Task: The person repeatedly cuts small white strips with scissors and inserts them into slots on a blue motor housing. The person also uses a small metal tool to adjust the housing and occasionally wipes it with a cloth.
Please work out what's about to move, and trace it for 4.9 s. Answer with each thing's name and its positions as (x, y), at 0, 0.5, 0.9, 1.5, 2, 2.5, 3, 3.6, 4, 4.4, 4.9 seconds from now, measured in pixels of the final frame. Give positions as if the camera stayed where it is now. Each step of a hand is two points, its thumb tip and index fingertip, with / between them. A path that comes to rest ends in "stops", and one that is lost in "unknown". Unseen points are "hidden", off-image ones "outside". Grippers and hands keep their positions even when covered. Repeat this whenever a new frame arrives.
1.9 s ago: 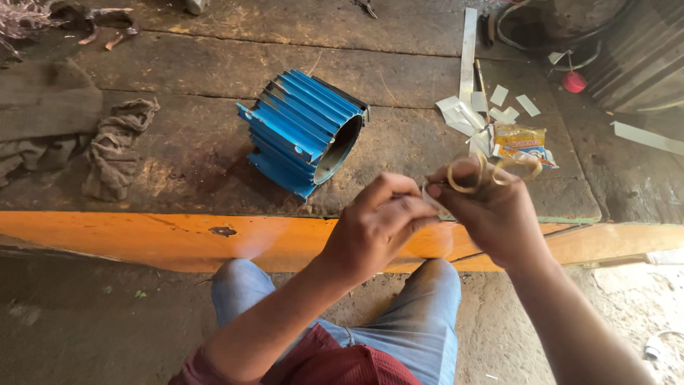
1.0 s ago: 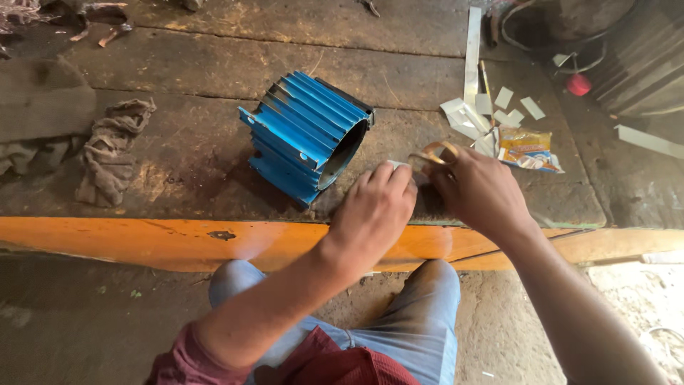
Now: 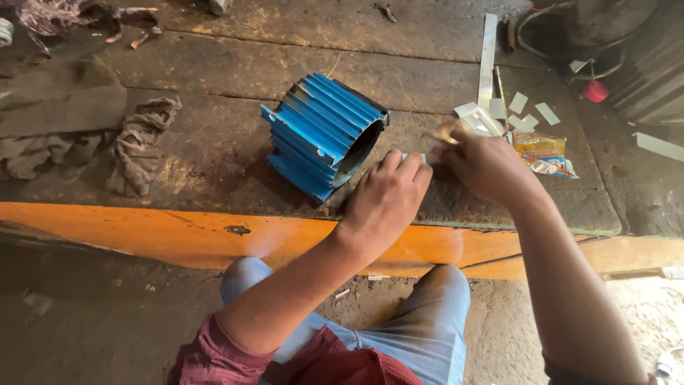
brass-handled scissors: (465, 144) (458, 144) (472, 141) (481, 150) stops
blue finned motor housing: (325, 136) (325, 136) (325, 136) (325, 136) (331, 130) (332, 128) (335, 126) (338, 126) (331, 125) (330, 128) (337, 130)
small white strip: (416, 157) (405, 171) (395, 185) (376, 209) (372, 185) (368, 164) (365, 145) (363, 148) (368, 159) (383, 149) (374, 148)
left hand: (416, 183)/(421, 174) (417, 185)/(416, 178) (416, 168)/(415, 171) (367, 208)/(365, 202) (346, 138)/(345, 112) (349, 128)/(347, 109) (356, 123)/(349, 106) (356, 126)/(349, 106) (363, 132)/(355, 116) (378, 151)/(367, 144) (383, 116)/(366, 102)
right hand: (442, 154)/(448, 142) (434, 155)/(450, 151) (461, 145)/(475, 130) (384, 214)/(387, 198) (364, 156)/(367, 141) (362, 148)/(368, 134) (364, 152)/(370, 131) (363, 153)/(362, 138) (380, 156)/(378, 148) (391, 160)/(395, 147) (373, 155)/(378, 141)

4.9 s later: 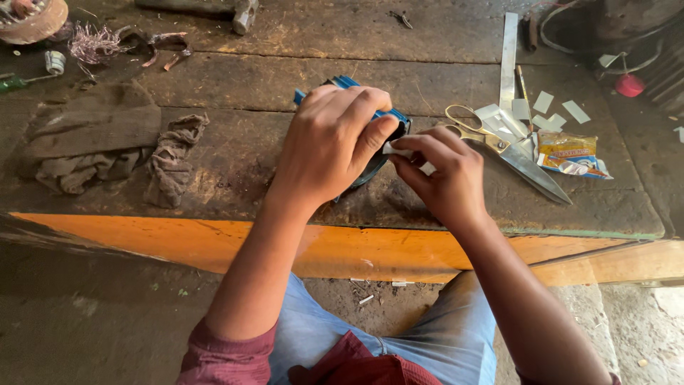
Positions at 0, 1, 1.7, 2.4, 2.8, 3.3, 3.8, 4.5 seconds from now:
blue finned motor housing: (355, 134) (354, 130) (355, 131) (356, 133) (357, 134) (348, 135) (340, 142) (340, 142)
left hand: (398, 118)/(382, 106) (394, 100)/(387, 102) (396, 101)/(389, 103) (395, 99)/(391, 100) (393, 101)/(389, 102) (361, 128)/(363, 117) (299, 193)/(301, 164) (409, 278)/(401, 253)
right hand: (394, 157)/(398, 143) (378, 148)/(388, 142) (379, 154)/(389, 147) (383, 144)/(390, 139) (382, 175)/(383, 150) (484, 129)/(488, 124) (503, 129)/(507, 122) (455, 260)/(452, 246)

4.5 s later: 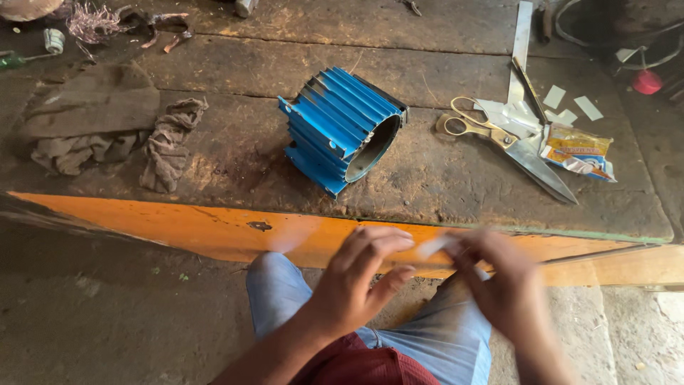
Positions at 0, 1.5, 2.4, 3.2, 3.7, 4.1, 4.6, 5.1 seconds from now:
brass-handled scissors: (510, 143) (510, 143) (510, 143) (510, 143) (510, 143) (507, 123) (507, 164) (506, 162)
small white strip: (434, 246) (410, 289) (422, 278) (432, 276) (460, 262) (453, 205) (447, 152) (447, 152)
left hand: (411, 270)/(403, 245) (404, 296)/(399, 291) (413, 282)/(412, 272) (426, 282)/(426, 272) (455, 266)/(449, 256) (457, 141)/(456, 139) (446, 186)/(452, 171) (445, 188)/(450, 176)
right hand: (459, 254)/(457, 239) (420, 300)/(425, 293) (435, 288)/(438, 275) (434, 287)/(439, 277) (466, 271)/(471, 262) (487, 131)/(506, 96) (476, 169)/(493, 156) (471, 166)/(487, 155)

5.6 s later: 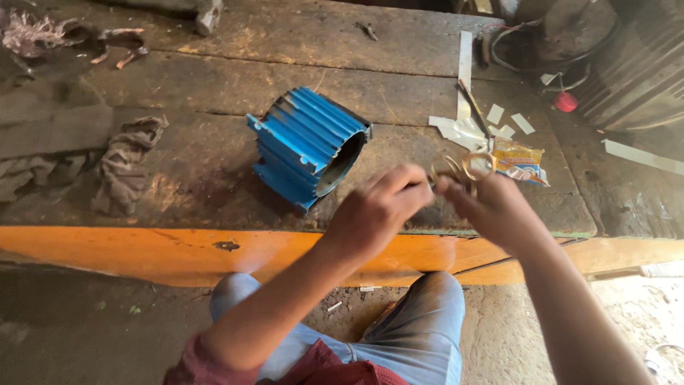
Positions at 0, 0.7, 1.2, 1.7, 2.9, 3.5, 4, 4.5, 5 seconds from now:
brass-handled scissors: (470, 176) (480, 180) (452, 186) (459, 183) (470, 152) stops
blue finned motor housing: (310, 148) (310, 148) (310, 148) (310, 148) (310, 148) (322, 148) (326, 146) (326, 148) (333, 149)
small white strip: (432, 186) (414, 178) (403, 172) (409, 174) (354, 208) (347, 184) (342, 167) hidden hidden
left hand: (418, 204)/(426, 197) (409, 171)/(407, 171) (402, 208)/(406, 192) (403, 200)/(407, 190) (333, 210)/(332, 200) (315, 168)/(312, 146) stops
right hand: (440, 187)/(439, 188) (444, 194)/(465, 179) (426, 187)/(439, 181) (426, 185)/(430, 170) (358, 218)/(363, 199) (344, 172)/(347, 157) (343, 176)/(350, 165) (344, 172)/(344, 162) (366, 188)/(378, 181)

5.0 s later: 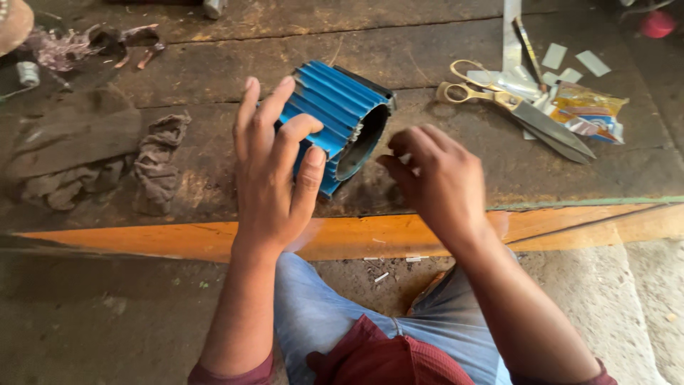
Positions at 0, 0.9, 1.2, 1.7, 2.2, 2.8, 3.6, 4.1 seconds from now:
small white strip: hidden (493, 133) (419, 261) (427, 272) (424, 276) (431, 272) (428, 268) (420, 276)
left hand: (318, 149)/(316, 127) (368, 244)/(354, 224) (421, 265)/(412, 240) (421, 272)/(419, 263) (422, 276)/(420, 268) (421, 272)/(417, 265) (419, 277)/(417, 261) (415, 275)/(417, 265)
right hand: (384, 161)/(398, 152) (513, 147)/(520, 137) (435, 269)/(428, 254) (436, 288)/(437, 271) (433, 292)/(437, 281) (438, 279)/(440, 268) (437, 273)/(443, 261) (430, 287)/(430, 271)

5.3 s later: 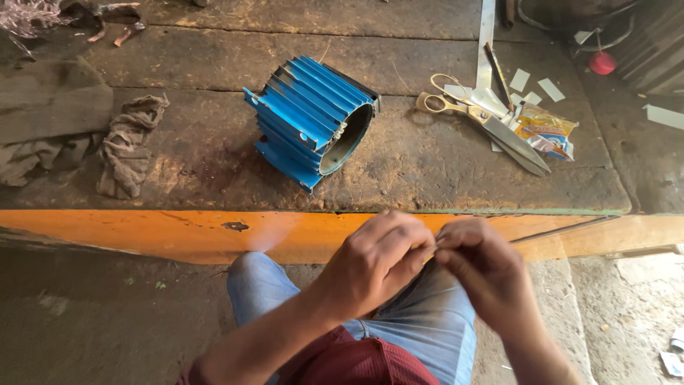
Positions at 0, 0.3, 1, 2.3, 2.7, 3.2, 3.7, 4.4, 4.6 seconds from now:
brass-handled scissors: (484, 120) (471, 117) (479, 155) (513, 214) (491, 152) (478, 150) (471, 134) (496, 130) (496, 130)
small white strip: (438, 245) (434, 212) (426, 150) (457, 190) (441, 172) (424, 153) (411, 176) (389, 214) (375, 210)
left hand: (431, 255)/(426, 242) (436, 146)/(436, 140) (423, 185)/(429, 163) (448, 198)/(443, 190) (429, 163)/(428, 165) (425, 190)/(433, 167) (424, 181)/(427, 177) (378, 215)/(383, 203) (368, 209)/(369, 201)
right hand: (439, 257)/(446, 247) (459, 142)/(475, 111) (454, 152)/(469, 140) (464, 197)/(470, 187) (469, 155)/(481, 146) (451, 160)/(461, 146) (452, 150)/(467, 156) (392, 220)/(400, 205) (385, 218)/(382, 202)

